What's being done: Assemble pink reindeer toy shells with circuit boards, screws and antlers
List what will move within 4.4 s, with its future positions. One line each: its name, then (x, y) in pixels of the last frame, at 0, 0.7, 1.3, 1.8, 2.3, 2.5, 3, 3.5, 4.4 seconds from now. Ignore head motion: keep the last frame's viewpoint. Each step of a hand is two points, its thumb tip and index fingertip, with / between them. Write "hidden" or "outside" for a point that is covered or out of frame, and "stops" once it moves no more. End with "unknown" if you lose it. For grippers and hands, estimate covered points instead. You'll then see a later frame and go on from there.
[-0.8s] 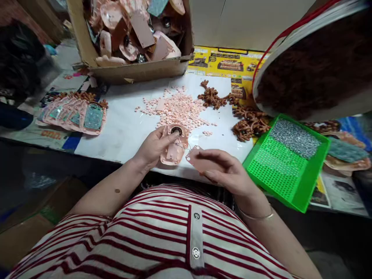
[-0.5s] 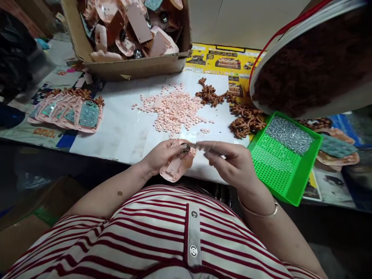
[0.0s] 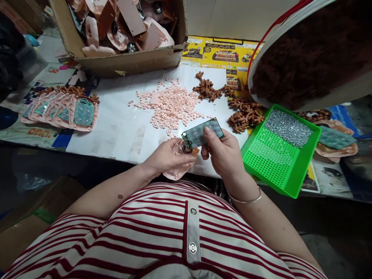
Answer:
green and brown circuit board: (202, 133) (213, 139) (208, 135) (207, 138) (206, 139) (208, 139) (207, 140) (210, 142) (187, 157)
left hand: (201, 157)/(194, 148) (193, 152)/(190, 147) (192, 149)/(191, 149) (194, 152)/(190, 148) (192, 148)/(190, 152) (193, 151)/(190, 153) (194, 155)/(192, 152) (191, 158)/(193, 152) (189, 148)/(190, 144)
right hand: (204, 128)/(205, 143) (210, 135)/(209, 138) (205, 135)/(213, 114) (203, 139)/(210, 117) (202, 142)/(209, 118) (205, 139)/(216, 115) (201, 140)/(210, 119) (204, 153)/(214, 136) (192, 165)/(191, 168)

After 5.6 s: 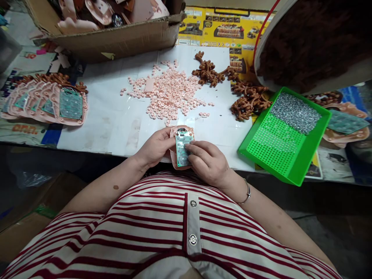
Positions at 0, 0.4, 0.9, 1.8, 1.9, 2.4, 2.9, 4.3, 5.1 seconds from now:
pink toy shell: (181, 148) (181, 149) (179, 149) (203, 145) (207, 145) (224, 146) (226, 145) (230, 142) (230, 144)
green and brown circuit board: (184, 149) (184, 150) (180, 150) (204, 146) (207, 146) (224, 146) (226, 145) (230, 143) (230, 144)
left hand: (187, 139)/(190, 133) (180, 143)/(188, 133) (185, 142)/(189, 134) (218, 148)/(215, 131) (222, 146)/(217, 130) (241, 148)/(231, 135) (243, 147)/(232, 135) (247, 144)/(237, 133) (247, 146)/(239, 136)
right hand: (189, 157)/(187, 161) (186, 159)/(186, 162) (175, 170)/(179, 139) (190, 162)/(204, 132) (200, 163)/(216, 132) outside outside outside/(371, 127) outside

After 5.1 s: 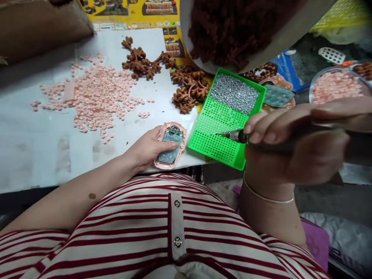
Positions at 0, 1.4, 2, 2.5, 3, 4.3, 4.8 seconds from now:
pink toy shell: (170, 146) (168, 147) (167, 145) (167, 145) (167, 143) (167, 143) (162, 142)
green and brown circuit board: (170, 146) (169, 148) (167, 146) (167, 146) (167, 144) (168, 144) (162, 142)
electric screwdriver: (308, 136) hidden (333, 126) (322, 114) hidden hidden hidden
left hand: (183, 146)/(180, 135) (180, 147)/(179, 135) (179, 145)/(178, 134) (179, 144)/(177, 132) (178, 142)/(175, 130) (179, 144)/(178, 132) (171, 139)/(170, 129)

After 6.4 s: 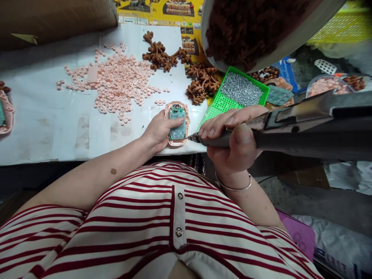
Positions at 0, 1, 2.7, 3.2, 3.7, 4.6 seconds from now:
pink toy shell: (177, 124) (177, 123) (178, 124) (176, 128) (146, 127) (144, 130)
green and brown circuit board: (177, 125) (178, 125) (179, 125) (177, 129) (146, 128) (144, 131)
electric screwdriver: (288, 130) hidden (289, 132) (292, 139) (298, 151) (298, 151)
left hand: (188, 120)/(183, 113) (191, 121)/(183, 108) (189, 121)/(183, 113) (187, 125)/(183, 117) (156, 124)/(157, 114) (154, 127)/(157, 118)

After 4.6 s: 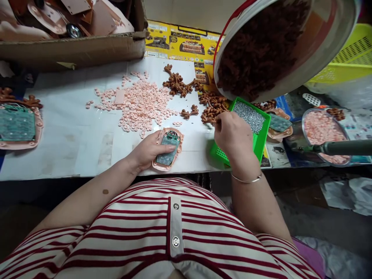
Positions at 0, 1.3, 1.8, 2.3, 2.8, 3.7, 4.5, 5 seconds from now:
pink toy shell: (167, 150) (164, 153) (163, 153) (163, 157) (167, 160) (166, 157) (13, 126) (21, 127)
green and brown circuit board: (167, 150) (164, 154) (163, 154) (163, 157) (167, 161) (167, 158) (16, 122) (21, 124)
brown toy antlers: (214, 122) (174, 131) (178, 127) (180, 135) (182, 140) (179, 136) (34, 109) (32, 102)
left hand: (179, 149)/(178, 138) (176, 152)/(177, 144) (176, 152)/(178, 144) (174, 158)/(178, 150) (179, 164)/(181, 155) (177, 157)/(179, 150) (40, 123)/(16, 106) outside
right hand: (218, 121)/(215, 121) (181, 133)/(187, 129) (179, 135)/(182, 134) (180, 141)/(184, 140) (180, 139)/(181, 136) (184, 139)/(185, 138) (176, 145)/(179, 145) (173, 142)/(174, 147)

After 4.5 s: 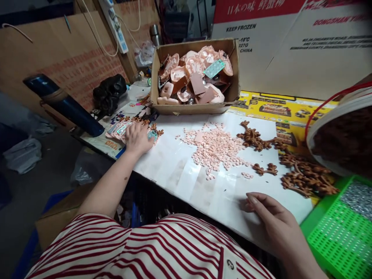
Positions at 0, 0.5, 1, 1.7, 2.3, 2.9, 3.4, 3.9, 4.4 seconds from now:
pink toy shell: hidden (173, 67) (175, 65) (176, 48) (210, 55) (221, 143) (246, 185) (252, 196) (247, 198)
green and brown circuit board: hidden hidden hidden hidden (224, 103) (252, 154) (282, 200) (283, 206) (264, 240)
small round black speaker: hidden hidden hidden hidden (217, 130) (265, 178) (275, 195) (269, 194) (263, 197)
pink toy shell: hidden hidden hidden (189, 117) (194, 116) (201, 114) stops
left hand: (153, 138)/(149, 127) (177, 82)/(177, 72) (179, 78)/(177, 70) (179, 48)/(175, 52) (204, 79)/(214, 46) (225, 156)/(216, 126) (243, 185)/(249, 172) (258, 205)/(257, 188) (252, 198)/(254, 180)
right hand: (248, 196)/(246, 197) (245, 191)/(240, 196) (244, 188)/(238, 194) (243, 190)/(237, 193) (228, 166)/(225, 153) (258, 177)/(250, 165) (258, 201)/(262, 183) (255, 196)/(264, 189) (270, 205)/(260, 189)

